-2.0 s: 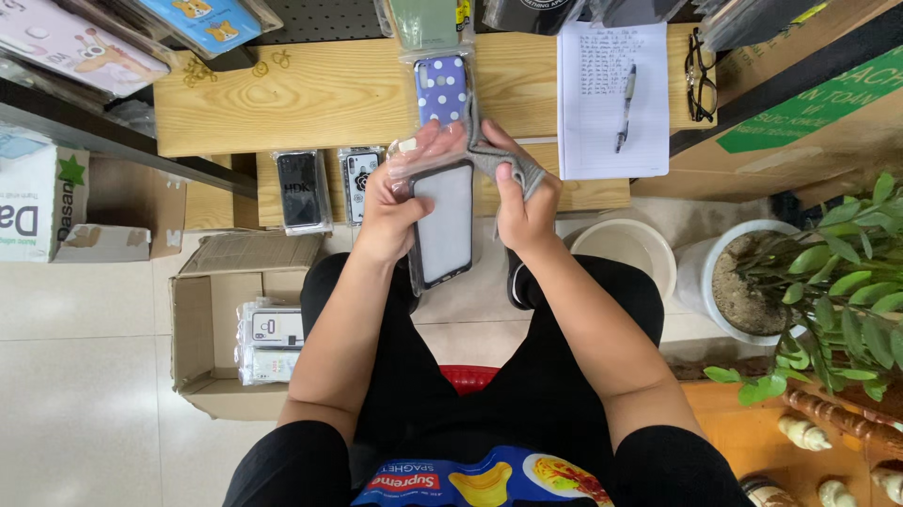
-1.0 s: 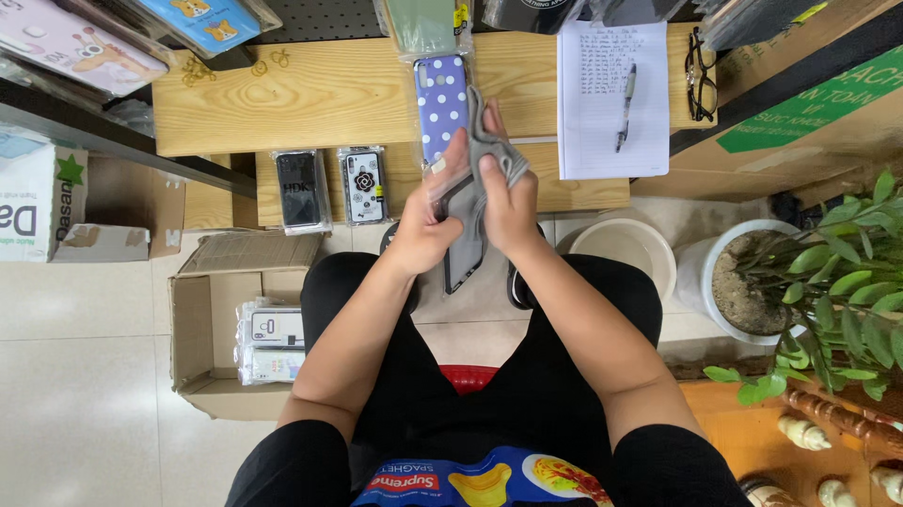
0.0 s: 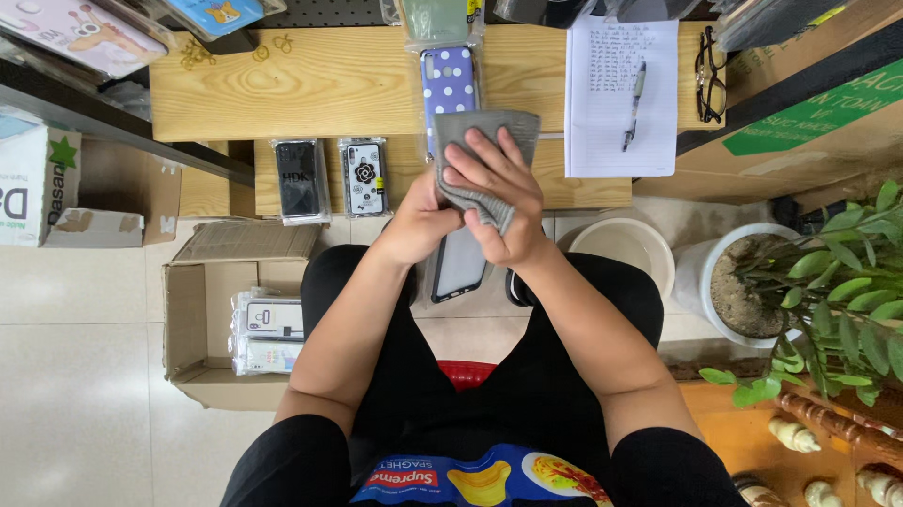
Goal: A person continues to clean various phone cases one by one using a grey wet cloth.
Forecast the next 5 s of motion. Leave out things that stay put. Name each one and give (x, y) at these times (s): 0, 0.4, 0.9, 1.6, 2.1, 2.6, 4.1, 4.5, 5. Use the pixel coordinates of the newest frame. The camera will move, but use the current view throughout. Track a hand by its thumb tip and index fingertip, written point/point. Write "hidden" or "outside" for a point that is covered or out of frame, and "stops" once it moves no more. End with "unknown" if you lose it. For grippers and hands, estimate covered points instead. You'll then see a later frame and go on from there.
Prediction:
grey cleaning cloth: (487, 158) (482, 158) (509, 162) (458, 170) (461, 170) (493, 153) (518, 147) (474, 161) (439, 188)
bagged black phone case with daisy and lettering: (460, 239) (458, 237) (448, 232) (449, 249) (446, 249) (461, 228) (450, 227) (459, 241) (430, 202)
left hand: (467, 223)/(485, 178) (454, 221)/(464, 150) (433, 227)/(442, 120) (470, 196)/(464, 124) (468, 202)/(462, 122) (456, 216)/(460, 124) (440, 223)/(458, 126) (464, 209)/(476, 193) (375, 143)/(432, 108)
right hand: (468, 219)/(444, 178) (476, 204)/(451, 171) (515, 180)/(494, 139) (452, 220)/(430, 172) (452, 221)/(433, 176) (492, 172)/(487, 136) (525, 132)/(535, 137) (447, 213)/(428, 153) (405, 250)/(388, 201)

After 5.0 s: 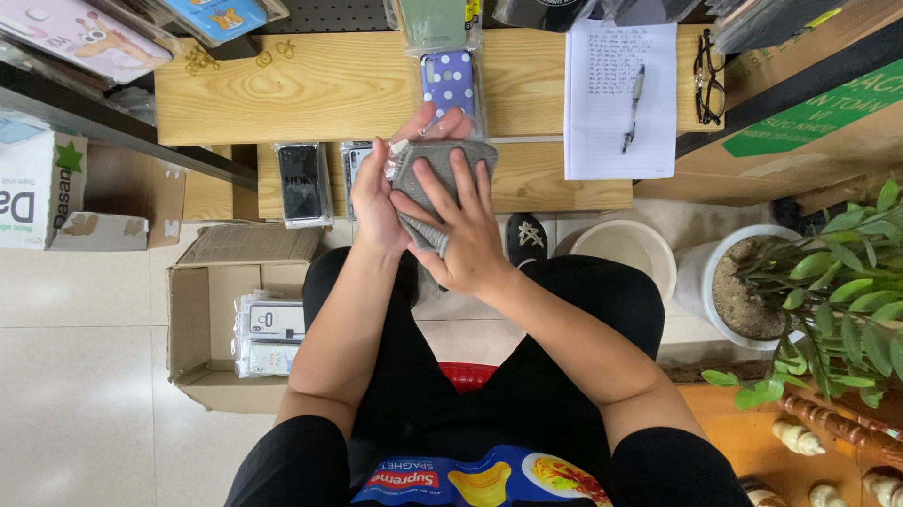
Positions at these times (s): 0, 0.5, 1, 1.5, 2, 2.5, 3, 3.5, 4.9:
grey cleaning cloth: (440, 190) (486, 141) (443, 186) (416, 215) (492, 139) (464, 170) (422, 222) (484, 192) (461, 191)
bagged black phone case with daisy and lettering: (432, 204) (464, 205) (440, 141) (368, 124) (456, 178) (466, 146) (391, 122) (376, 118) (342, 100)
left hand: (377, 146)/(433, 111) (441, 169)/(467, 133) (391, 144)/(404, 102) (315, 119)/(331, 89) (433, 151)/(454, 123) (385, 152)/(461, 143) (349, 126)/(341, 78) (347, 118)/(337, 83) (285, 117)/(293, 82)
right hand: (408, 252)/(391, 203) (462, 191)/(458, 135) (412, 244)/(392, 199) (413, 270)/(386, 245) (494, 199)/(474, 142) (428, 234)/(406, 185) (413, 286)/(380, 261) (541, 164)/(501, 147) (471, 183)/(471, 166)

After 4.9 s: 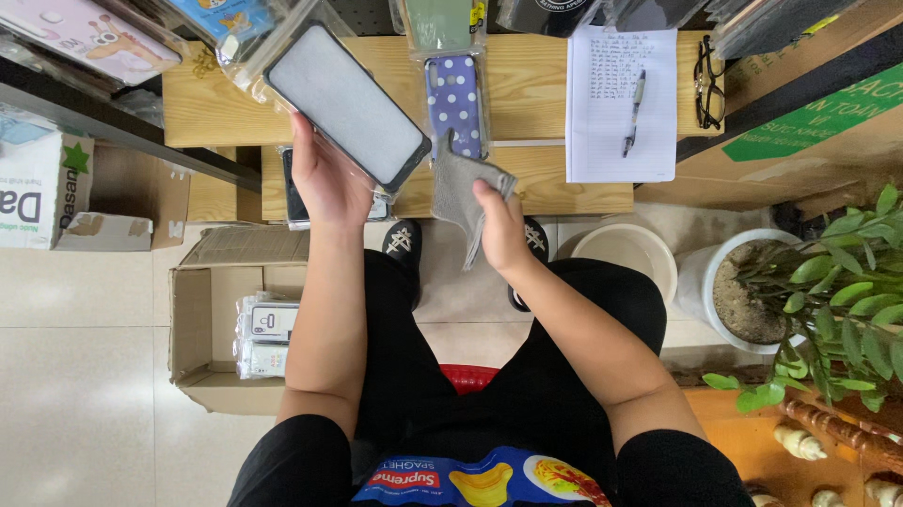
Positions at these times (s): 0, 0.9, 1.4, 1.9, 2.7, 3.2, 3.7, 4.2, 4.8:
grey cleaning cloth: (463, 194) (449, 187) (455, 213) (517, 171) (452, 209) (517, 188) (453, 192) (504, 152) (590, 121)
bagged black phone case with daisy and lettering: (347, 104) (424, 120) (342, 102) (422, 117) (375, 107) (430, 116) (433, 111) (490, 166) (481, 167)
left hand: (292, 121)/(300, 87) (391, 144)/(410, 116) (304, 112)/(323, 86) (454, 161)/(463, 174) (413, 146)/(413, 145) (448, 157)/(433, 142) (367, 154)/(429, 136) (460, 174)/(502, 158) (484, 188)/(474, 150)
right hand: (473, 187)/(473, 170) (422, 243)/(397, 201) (466, 210)/(457, 226) (558, 137)/(538, 133) (457, 196)/(450, 201) (537, 147)/(525, 141) (425, 257)/(403, 211) (469, 197)/(465, 141) (640, 95)/(636, 99)

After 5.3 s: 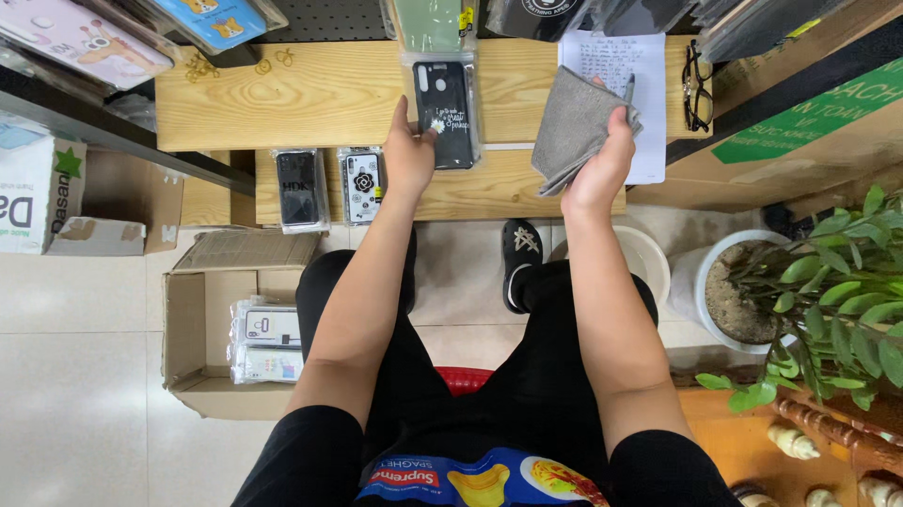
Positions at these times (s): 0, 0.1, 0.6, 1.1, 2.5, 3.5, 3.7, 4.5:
grey cleaning cloth: (576, 128) (575, 128) (524, 145) (467, 155) (463, 157) (459, 179) (485, 154) (524, 195)
left hand: (431, 135)/(402, 102) (430, 135)/(399, 100) (463, 131)/(455, 105) (448, 149)/(439, 146) (449, 160)/(423, 156) (423, 136)/(407, 149) (329, 111)/(333, 132) (346, 219)/(351, 220)
right hand: (620, 97)/(605, 92) (621, 102)/(607, 96) (575, 118)/(557, 113) (502, 152)/(527, 109) (515, 153)/(521, 148) (502, 163)/(477, 155) (538, 137)/(509, 131) (557, 188)/(549, 175)

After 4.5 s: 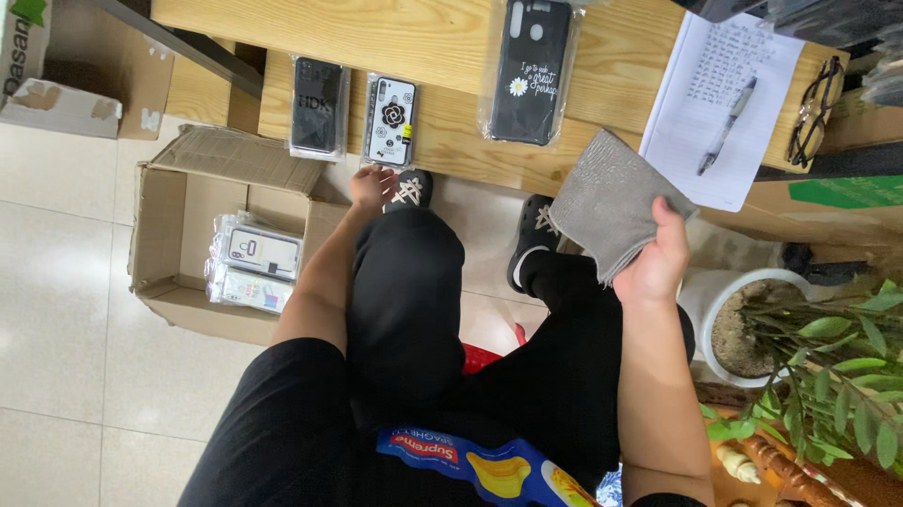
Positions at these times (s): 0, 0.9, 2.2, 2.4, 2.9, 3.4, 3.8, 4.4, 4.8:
grey cleaning cloth: (614, 201) (595, 201) (631, 148) (709, 153) (667, 179) (769, 115) (640, 133) (593, 207) (700, 143)
bagged white phone case with black flower: (391, 121) (391, 121) (536, 104) (678, 90) (610, 131) (625, 157) (599, 152) (549, 82) (615, 196)
left hand: (380, 166)/(383, 168) (401, 171)/(375, 173) (525, 214)/(491, 131) (637, 221)/(629, 107) (590, 169)/(606, 124) (615, 187)/(641, 120) (558, 154)/(610, 125) (524, 100)/(531, 39) (621, 198)/(644, 168)
right hand: (660, 205)/(648, 185) (627, 205)/(630, 187) (694, 133)/(652, 125) (709, 132)/(700, 118) (663, 154)/(650, 136) (715, 215)/(749, 111) (576, 216)/(593, 138) (624, 231)/(570, 169) (657, 221)/(664, 132)

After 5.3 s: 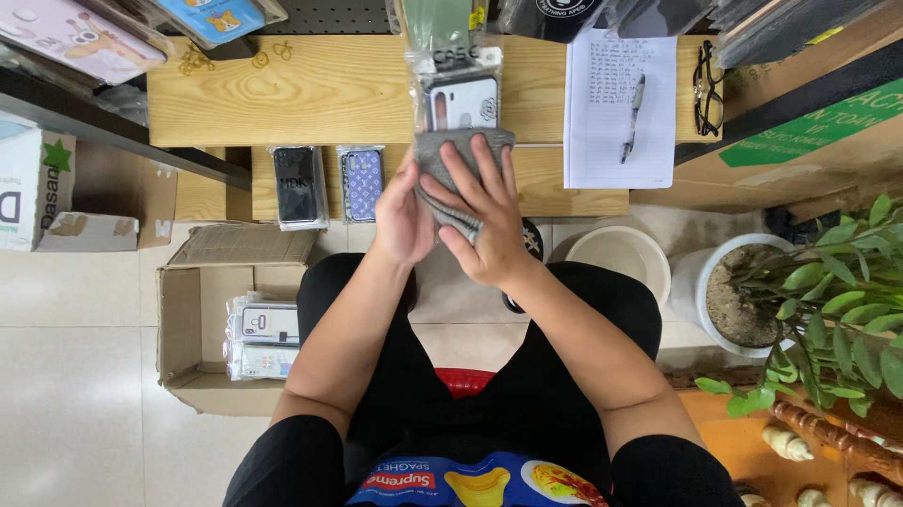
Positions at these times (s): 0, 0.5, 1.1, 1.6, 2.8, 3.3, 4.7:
grey cleaning cloth: (460, 172) (437, 214) (514, 146) (459, 182) (497, 191) (543, 163) (541, 161)
bagged white phone case with black flower: (461, 130) (376, 106) (492, 202) (450, 133) (423, 117) (456, 133) (447, 138)
left hand: (415, 167)/(435, 125) (348, 125)/(345, 87) (486, 198)/(496, 154) (396, 150)/(446, 124) (438, 143)/(437, 122) (467, 164)/(470, 136) (463, 163)/(471, 151)
right hand: (442, 236)/(421, 185) (457, 233)/(416, 218) (494, 215)/(489, 140) (434, 253)/(414, 198) (521, 176)/(505, 163) (563, 145)/(541, 150) (561, 164)/(548, 153)

